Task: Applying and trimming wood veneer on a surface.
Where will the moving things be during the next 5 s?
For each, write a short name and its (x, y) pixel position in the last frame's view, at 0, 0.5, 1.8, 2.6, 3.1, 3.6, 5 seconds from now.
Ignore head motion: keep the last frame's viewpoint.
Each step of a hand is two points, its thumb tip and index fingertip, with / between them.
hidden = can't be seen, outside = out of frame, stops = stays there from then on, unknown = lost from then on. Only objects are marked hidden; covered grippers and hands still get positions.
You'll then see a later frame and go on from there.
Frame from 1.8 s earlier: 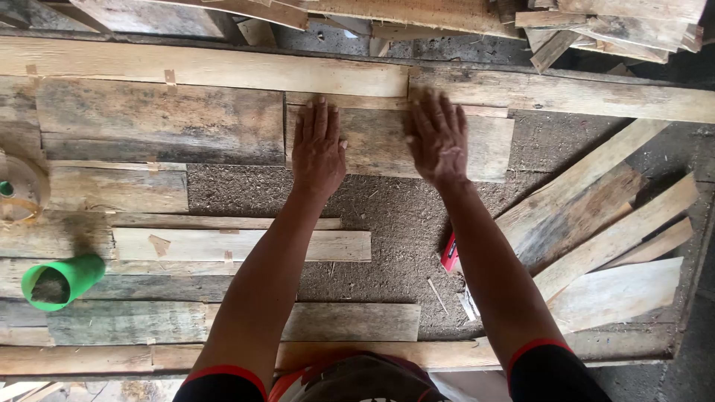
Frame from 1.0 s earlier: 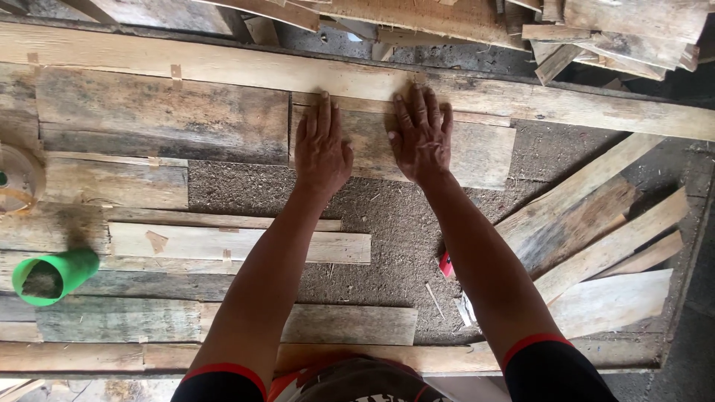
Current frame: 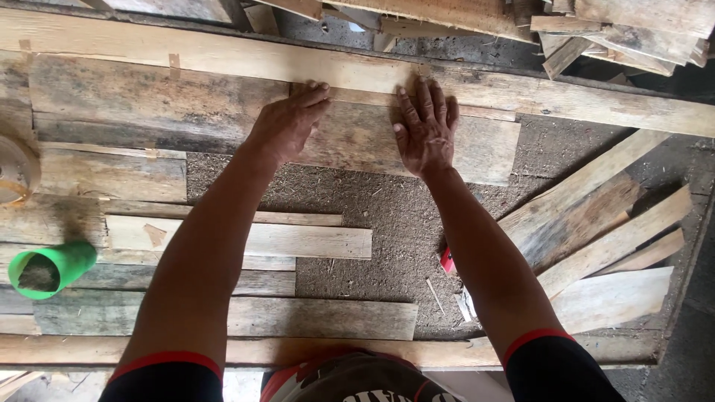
red utility knife: (447, 261) (447, 261) (447, 261) (481, 236) (438, 231) (379, 221) (301, 171)
left hand: (301, 127)/(332, 101) (360, 145)/(349, 93) (373, 156)/(356, 95) (367, 154)/(352, 89) (360, 151)/(339, 123) (332, 127)/(332, 117) (307, 135)/(310, 129)
right hand: (396, 121)/(400, 87) (400, 119)/(403, 86) (460, 131)/(500, 106) (451, 235)/(473, 223) (438, 223)/(432, 213) (393, 200)/(385, 196) (339, 162)/(323, 154)

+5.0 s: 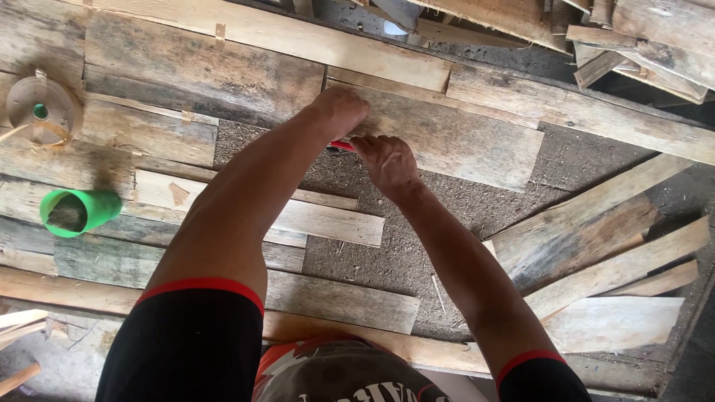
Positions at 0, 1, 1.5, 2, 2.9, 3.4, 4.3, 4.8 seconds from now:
red utility knife: (344, 146) (359, 150) (347, 152) (339, 147) (339, 146) (335, 148) (345, 146) (362, 149)
right hand: (371, 149)/(356, 139) (389, 158)/(377, 148) (378, 155)/(364, 149) (358, 149)/(352, 143) (357, 146)/(350, 140) (361, 155)/(353, 144) (373, 159)/(363, 142) (389, 158)/(377, 145)

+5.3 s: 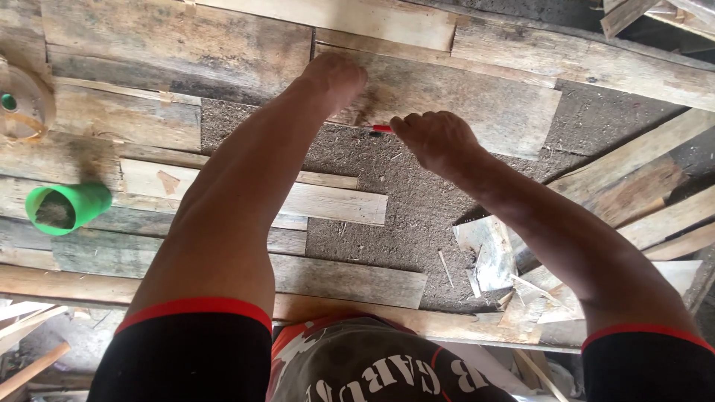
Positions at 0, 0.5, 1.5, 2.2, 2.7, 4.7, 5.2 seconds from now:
red utility knife: (383, 128) (407, 134) (478, 152) (475, 277) (480, 297) (476, 267) (473, 266)
thin veneer sliver: hidden hidden hidden (368, 126) (364, 138) (439, 214) (439, 214)
left hand: (339, 90)/(339, 89) (341, 88)/(338, 89) (336, 83)/(335, 88) (344, 119)/(341, 110) (343, 119)/(330, 130) unknown
right hand: (414, 139)/(400, 123) (436, 137)/(424, 130) (502, 148)/(484, 144) (483, 282)/(478, 277) (485, 304)/(483, 300) (475, 281)/(482, 273) (479, 275)/(483, 266)

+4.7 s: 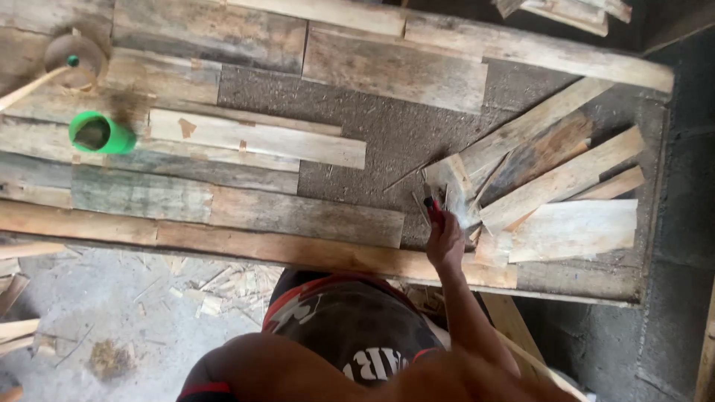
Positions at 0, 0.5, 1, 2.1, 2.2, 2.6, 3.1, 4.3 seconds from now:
red utility knife: (435, 209) (432, 208) (408, 128) (357, 86) (356, 85) (359, 89) (365, 88) (380, 91)
left hand: (594, 276)/(584, 320) (288, 264)/(283, 279) (316, 162)/(313, 150) (319, 105)/(327, 80) stops
right hand: (437, 221)/(441, 213) (439, 214)/(440, 208) (416, 128)/(411, 127) (376, 83)/(365, 83) (377, 83)/(365, 82) (380, 90)/(368, 87) (388, 87)/(371, 85) (400, 91)/(382, 85)

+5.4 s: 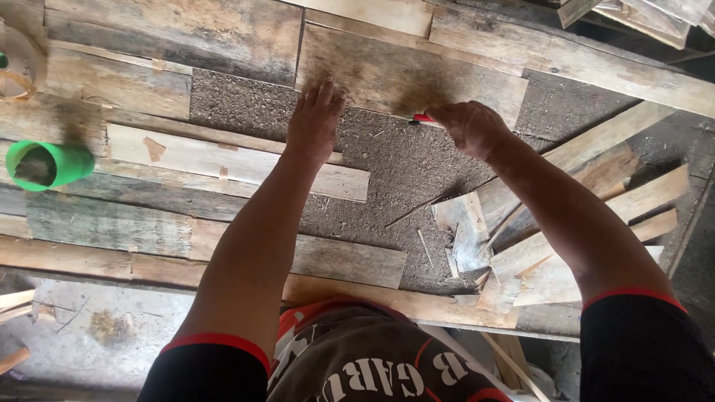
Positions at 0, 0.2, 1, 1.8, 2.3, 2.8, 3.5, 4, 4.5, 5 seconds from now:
red utility knife: (423, 118) (429, 120) (440, 119) (457, 123) (463, 125) (466, 127) (485, 130) (506, 137) (529, 140) (553, 150)
right hand: (453, 123)/(425, 109) (461, 126)/(430, 114) (474, 129)/(442, 111) (491, 130)/(462, 113) (491, 134)/(462, 121) (494, 138)/(465, 123) (509, 135)/(487, 126) (532, 145)/(511, 130) (551, 148)/(533, 139) (578, 152)/(560, 147)

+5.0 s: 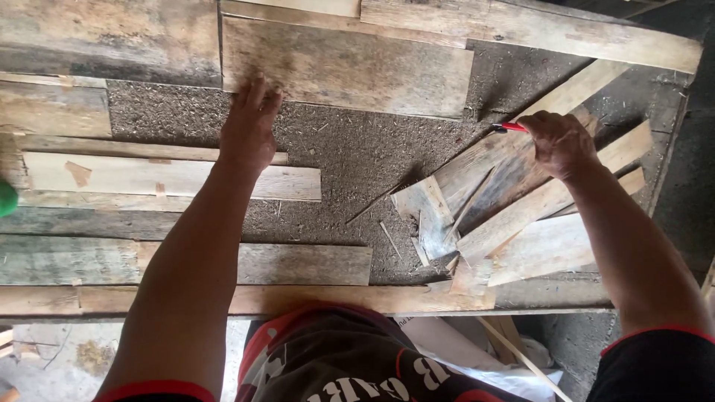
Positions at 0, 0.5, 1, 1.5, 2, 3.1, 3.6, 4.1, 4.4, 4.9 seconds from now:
red utility knife: (513, 127) (508, 154) (524, 150) stops
long pale veneer strip: (550, 197) (550, 197) (550, 197) (550, 197) (550, 197) (588, 218) (588, 241) (423, 295) (245, 274) (270, 318)
left hand: (263, 127)/(280, 93) (267, 130)/(281, 91) (263, 126)/(280, 90) (261, 122)/(277, 85) (266, 121)/(276, 81) outside unknown
right hand: (540, 126)/(521, 122) (497, 145)/(500, 139) (440, 125)/(442, 126) (400, 233)/(400, 234) (449, 278)/(450, 276) (476, 238)/(535, 241) (493, 259)/(546, 265) (371, 319)/(421, 288) (307, 346)/(339, 302) (370, 233)/(365, 196)

